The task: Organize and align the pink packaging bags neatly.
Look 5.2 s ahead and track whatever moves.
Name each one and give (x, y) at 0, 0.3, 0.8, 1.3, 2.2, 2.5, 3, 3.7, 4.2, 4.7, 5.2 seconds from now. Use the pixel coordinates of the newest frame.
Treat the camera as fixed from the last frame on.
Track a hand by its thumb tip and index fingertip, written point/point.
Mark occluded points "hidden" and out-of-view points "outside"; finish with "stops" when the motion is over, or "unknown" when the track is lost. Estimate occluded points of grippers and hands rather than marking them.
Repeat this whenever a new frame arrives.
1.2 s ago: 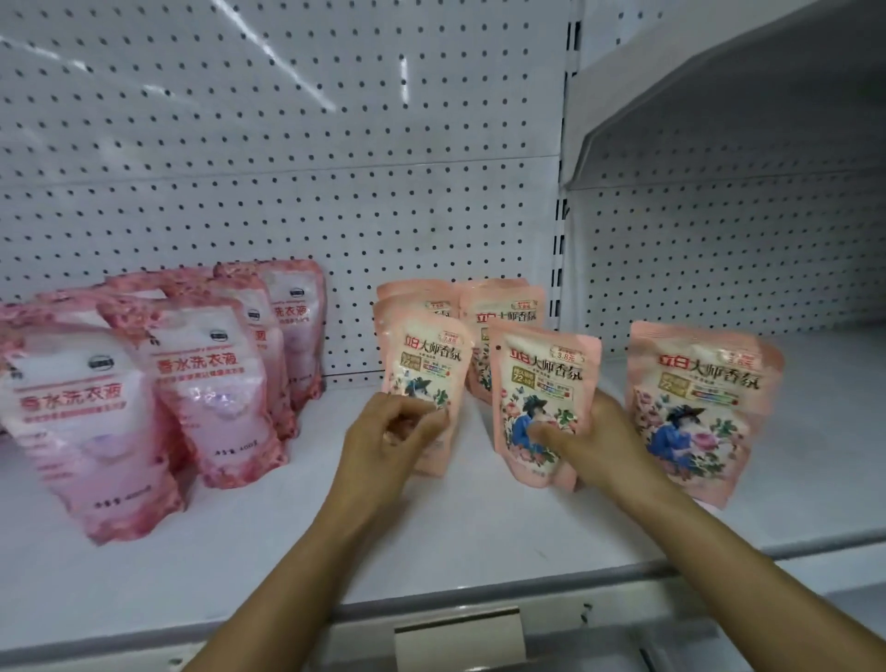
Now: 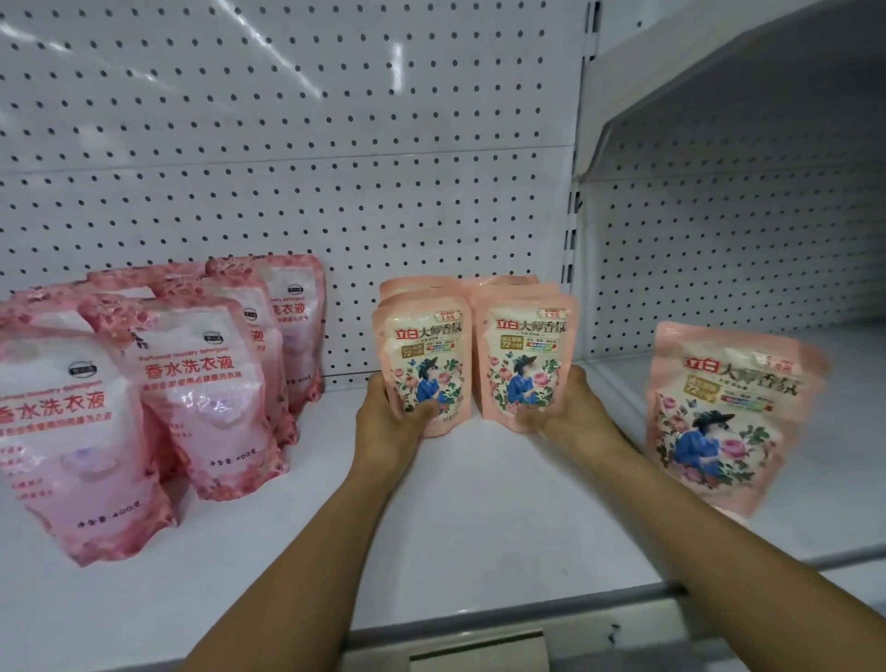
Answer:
peach floral detergent pouch: (525, 360) (536, 366) (536, 366) (536, 366) (545, 336) (544, 339) (503, 368) hidden hidden hidden hidden
peach floral detergent pouch: (725, 417) (725, 417) (638, 403) (493, 380) (481, 364) (482, 368) (488, 368) (488, 368) (488, 368) (488, 368) hidden
light pink detergent pouch: (69, 441) (69, 441) (69, 441) (69, 441) (69, 441) (69, 441) (69, 441) (147, 418) (159, 408) (198, 402) (198, 402)
light pink detergent pouch: (208, 399) (208, 399) (208, 399) (208, 399) (208, 399) (208, 399) (208, 399) (205, 387) (172, 399) (19, 430) hidden
left hand: (435, 404)/(405, 380) (445, 418)/(403, 375) (421, 419)/(411, 392) (418, 413)/(407, 387) (485, 431)/(403, 344) (469, 413)/(376, 340) (155, 499)/(86, 433) (133, 528)/(92, 411) (131, 514)/(95, 407) outside outside
right hand: (512, 414)/(538, 373) (555, 427)/(564, 377) (624, 457)/(633, 429) (504, 423)/(502, 394) (488, 433)/(532, 340) (493, 412)/(556, 332) (317, 449)/(323, 376) (111, 490)/(247, 388) (130, 490)/(217, 400) outside outside

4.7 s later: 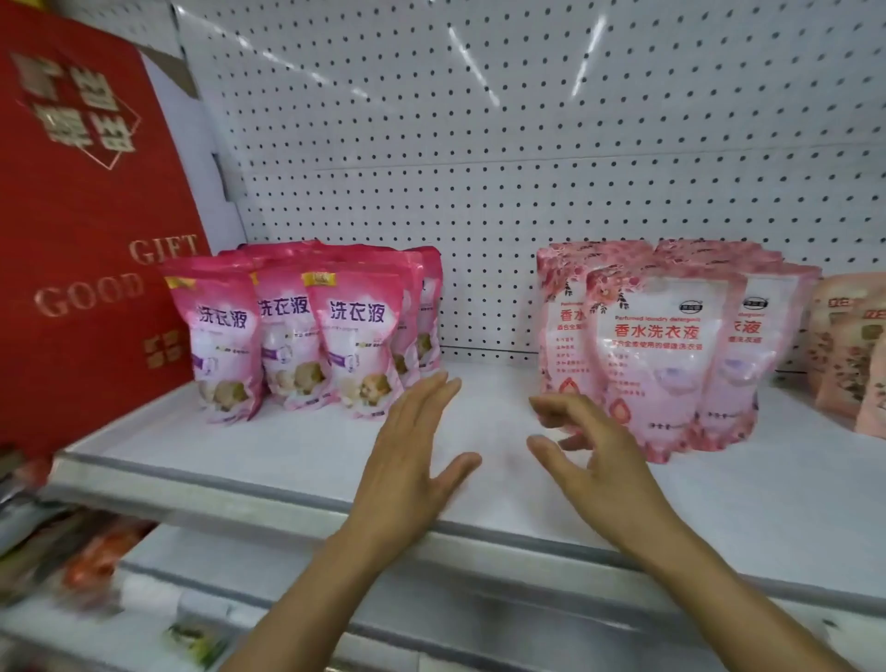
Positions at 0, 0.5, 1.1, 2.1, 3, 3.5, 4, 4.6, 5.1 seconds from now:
hot pink detergent pouch: (223, 339) (223, 339) (220, 344) (232, 344) (234, 346) (202, 342) (229, 341) (231, 341) (220, 340)
hot pink detergent pouch: (291, 334) (291, 334) (275, 334) (251, 332) (251, 332) (234, 341) (276, 339) (282, 341) (268, 340)
hot pink detergent pouch: (360, 339) (352, 346) (342, 342) (356, 339) (331, 334) (340, 339) (340, 339) (340, 339) (346, 332)
left hand: (481, 455)/(463, 377) (249, 425)/(238, 325) (209, 312)/(175, 284) (207, 302)/(192, 298) (234, 375)/(227, 342) (209, 372)/(204, 339) (221, 371)/(224, 339) (215, 411)/(228, 356) (215, 404)/(216, 352)
right hand: (531, 440)/(528, 401) (275, 281)/(265, 256) (266, 264)/(256, 263) (277, 331)/(380, 274) (255, 324)/(297, 250) (231, 255)/(239, 258) (259, 260)/(279, 261) (310, 310)/(299, 270) (284, 366)/(291, 306)

